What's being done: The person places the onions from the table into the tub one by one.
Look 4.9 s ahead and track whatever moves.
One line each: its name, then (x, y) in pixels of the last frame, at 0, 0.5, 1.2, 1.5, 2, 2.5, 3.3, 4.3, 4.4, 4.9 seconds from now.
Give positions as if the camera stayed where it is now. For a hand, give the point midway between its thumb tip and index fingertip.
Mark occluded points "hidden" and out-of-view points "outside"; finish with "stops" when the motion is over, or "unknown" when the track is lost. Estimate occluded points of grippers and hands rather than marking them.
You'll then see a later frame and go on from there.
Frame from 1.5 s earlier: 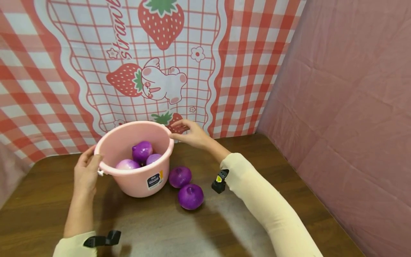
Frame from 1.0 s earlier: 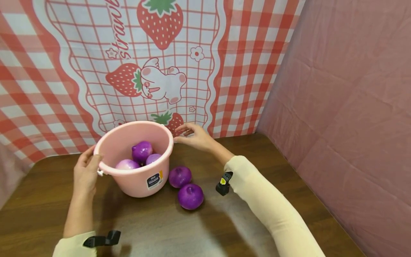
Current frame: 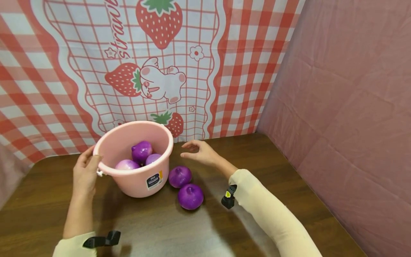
purple onion: (180, 177) (180, 177) (180, 177) (179, 177) (179, 177) (181, 172) (187, 157) (185, 136) (185, 135) (182, 130)
right hand: (186, 151) (187, 161) (185, 170) (184, 172) (183, 173) (185, 168) (191, 154) (190, 132) (190, 130) (187, 125)

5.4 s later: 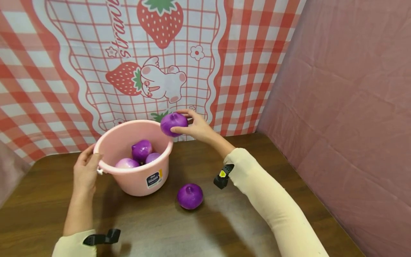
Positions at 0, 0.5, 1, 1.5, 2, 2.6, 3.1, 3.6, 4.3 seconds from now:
purple onion: (173, 124) (165, 123) (157, 124) (148, 128) (141, 131) (135, 133) (133, 134) (135, 134) (135, 136)
right hand: (179, 120) (170, 118) (162, 119) (153, 123) (147, 125) (140, 128) (138, 129) stops

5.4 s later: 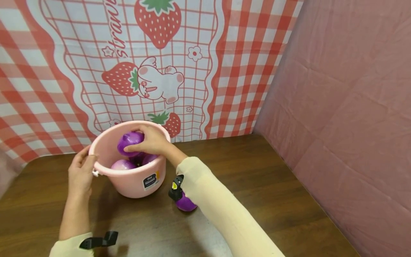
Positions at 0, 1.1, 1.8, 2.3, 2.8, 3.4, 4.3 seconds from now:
purple onion: (131, 143) (118, 146) stops
right hand: (132, 140) (134, 140) (136, 135) (136, 132) (143, 128) (153, 126) (171, 129)

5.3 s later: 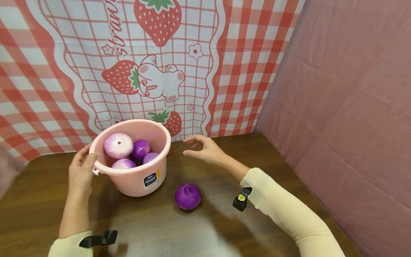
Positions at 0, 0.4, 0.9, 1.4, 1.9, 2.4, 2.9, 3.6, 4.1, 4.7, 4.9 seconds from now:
purple onion: (187, 197) (187, 197) (187, 197) (187, 197) (187, 197) (187, 196) (187, 196) (186, 194) (188, 181) (187, 162) (186, 156)
right hand: (189, 147) (192, 159) (194, 177) (195, 191) (192, 194) (192, 194) (191, 194) (191, 191) (193, 179) (192, 161) (192, 154)

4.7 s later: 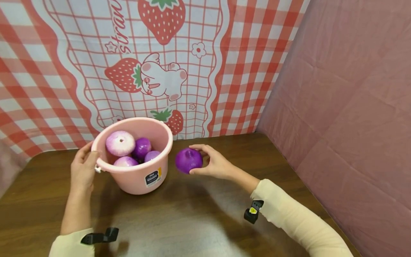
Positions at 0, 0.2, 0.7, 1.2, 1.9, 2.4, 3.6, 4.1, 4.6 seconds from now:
purple onion: (189, 161) (188, 155) (185, 140) (176, 128) (164, 125) (157, 124) (144, 122) (145, 122) (147, 135)
right hand: (194, 160) (194, 153) (191, 138) (182, 127) (170, 123) (163, 122) (150, 119) stops

